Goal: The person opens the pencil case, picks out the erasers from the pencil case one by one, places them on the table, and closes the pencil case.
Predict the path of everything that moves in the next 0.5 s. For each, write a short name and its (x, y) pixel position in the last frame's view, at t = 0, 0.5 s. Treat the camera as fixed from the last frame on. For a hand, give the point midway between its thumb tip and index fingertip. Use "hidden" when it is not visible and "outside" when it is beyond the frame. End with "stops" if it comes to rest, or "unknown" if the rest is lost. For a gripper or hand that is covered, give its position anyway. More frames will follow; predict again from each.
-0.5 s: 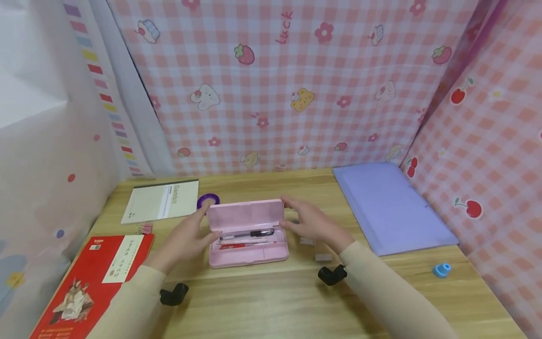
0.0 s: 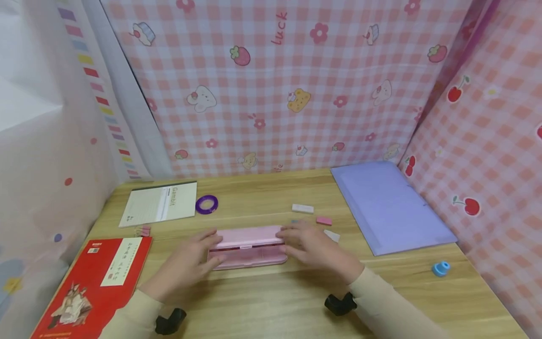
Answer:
left hand: (225, 242) (238, 245)

